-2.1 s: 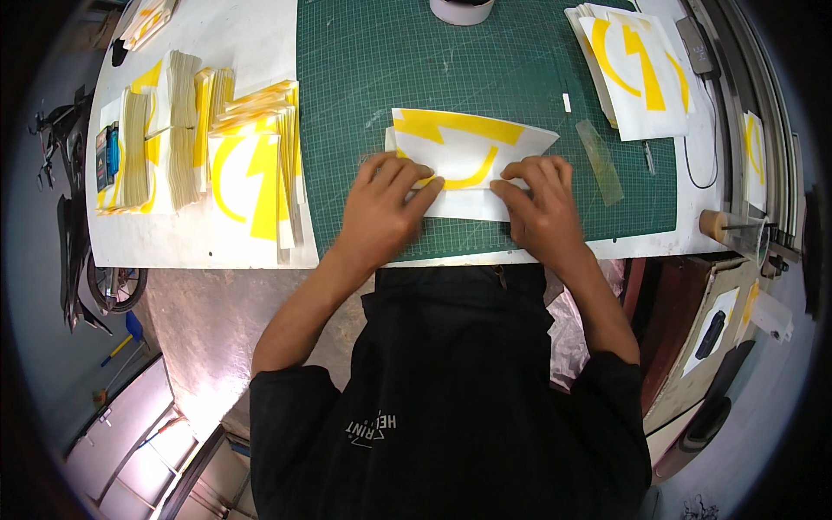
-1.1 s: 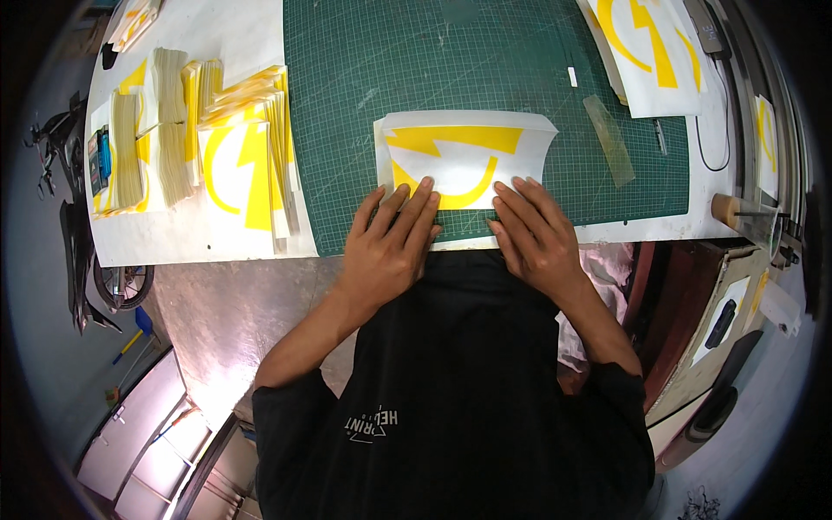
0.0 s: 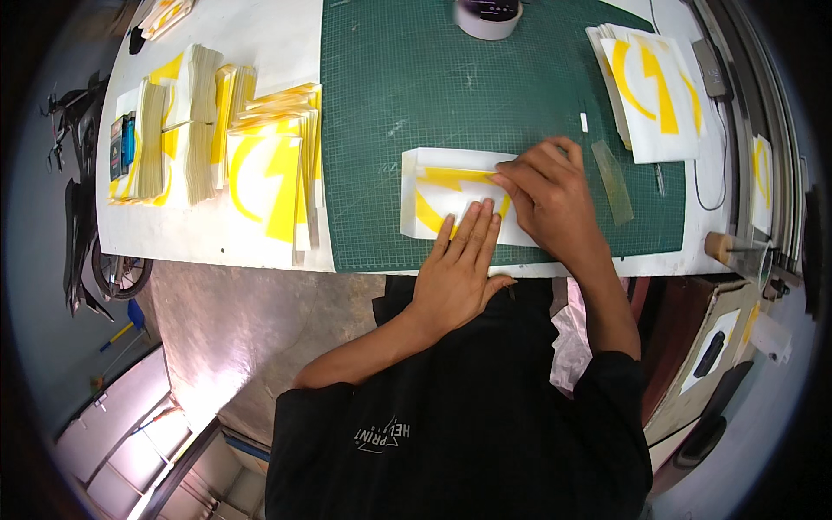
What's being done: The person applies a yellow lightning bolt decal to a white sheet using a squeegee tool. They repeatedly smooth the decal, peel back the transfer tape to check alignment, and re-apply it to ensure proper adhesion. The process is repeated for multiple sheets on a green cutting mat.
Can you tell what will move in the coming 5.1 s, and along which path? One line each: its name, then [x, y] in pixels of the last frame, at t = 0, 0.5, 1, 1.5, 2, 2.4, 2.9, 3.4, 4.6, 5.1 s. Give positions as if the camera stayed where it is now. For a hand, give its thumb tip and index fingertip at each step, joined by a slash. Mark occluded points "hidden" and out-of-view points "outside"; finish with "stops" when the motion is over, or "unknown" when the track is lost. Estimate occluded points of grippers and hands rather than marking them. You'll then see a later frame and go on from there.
white sheet with yellow lightning logo: [474, 198] [470, 199] [477, 199] [478, 195] [487, 181] [486, 182] [496, 181] [499, 184] [490, 172] [489, 168]
clear plastic squeegee strip: [612, 183] [612, 183] [612, 183] [612, 183] [573, 201] [582, 198] [579, 136] [531, 228] [502, 255] [491, 243]
left hand: [511, 282]/[494, 217] [482, 244]/[487, 205] [479, 233]/[446, 161] [484, 221]/[441, 154] [458, 219]/[426, 153] [462, 222]/[424, 152] [482, 235]/[444, 185] [506, 159]/[513, 145] [493, 193]/[488, 143] unknown
right hand: [501, 183]/[504, 173] [493, 162]/[508, 158] [452, 215]/[466, 159] [561, 194]/[587, 158] [564, 219]/[579, 203] [553, 212]/[568, 188] [576, 154]/[590, 127] [511, 230]/[505, 207] [523, 272]/[511, 256] [517, 260]/[509, 244]

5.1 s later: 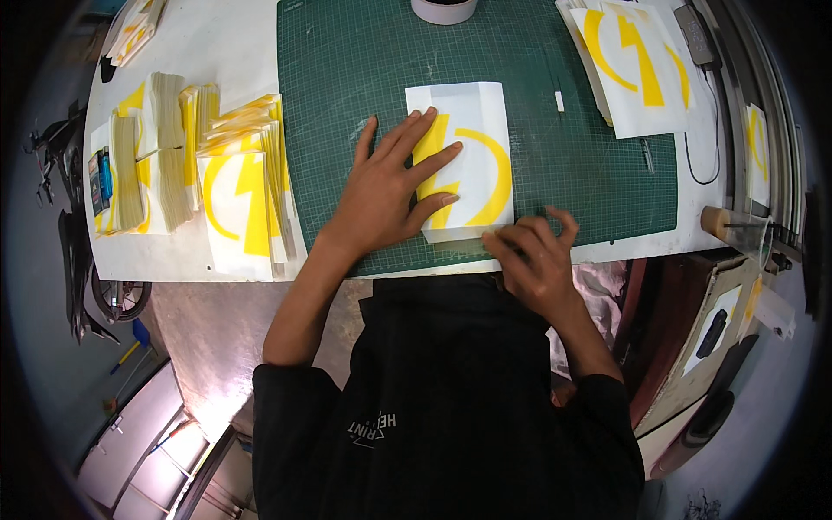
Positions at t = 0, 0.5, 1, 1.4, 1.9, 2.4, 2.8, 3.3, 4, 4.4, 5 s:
white sheet with yellow lightning logo: [461, 160] [460, 156] [438, 156] [436, 156] [435, 157] [435, 157] [433, 156] [435, 162] [434, 161] [434, 163] [419, 176]
clear plastic squeegee strip: [469, 238] [480, 207] [563, 153] [565, 187] [563, 186] [550, 205] [532, 218] [527, 225] [528, 224] [497, 269] [582, 173]
right hand: [500, 253]/[489, 238] [501, 219]/[500, 193] [568, 170]/[578, 150] [575, 201]/[582, 178] [575, 200]/[583, 178] [560, 216]/[570, 194] [544, 230]/[556, 209] [534, 240]/[550, 221] [525, 242]/[543, 224] [499, 264]/[513, 245] [573, 192]/[596, 171]

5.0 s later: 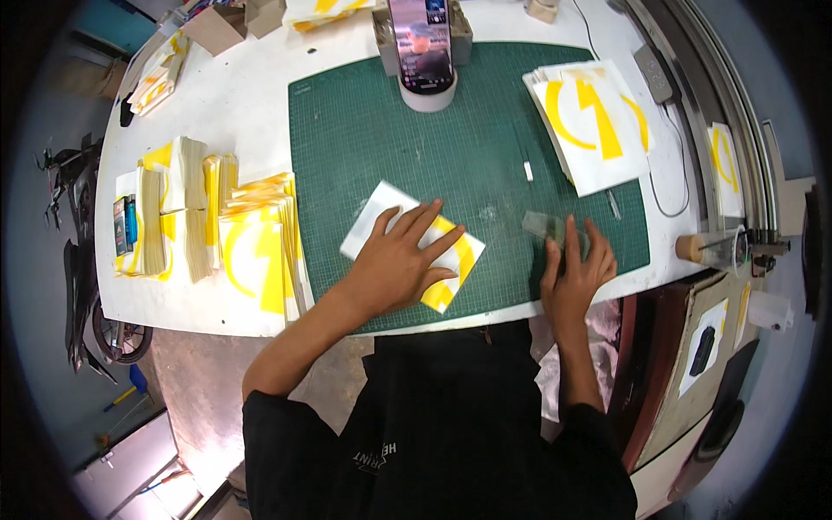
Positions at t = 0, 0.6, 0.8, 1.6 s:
white sheet with yellow lightning logo: [412, 246] [418, 267] [413, 269] [385, 255]
left hand: [440, 276]/[460, 229] [422, 267]/[408, 223] [411, 268]/[399, 216] [392, 256]/[380, 204]
right hand: [547, 248]/[564, 227] [499, 288]/[507, 253] [595, 313]/[608, 300] [481, 340]/[474, 347]

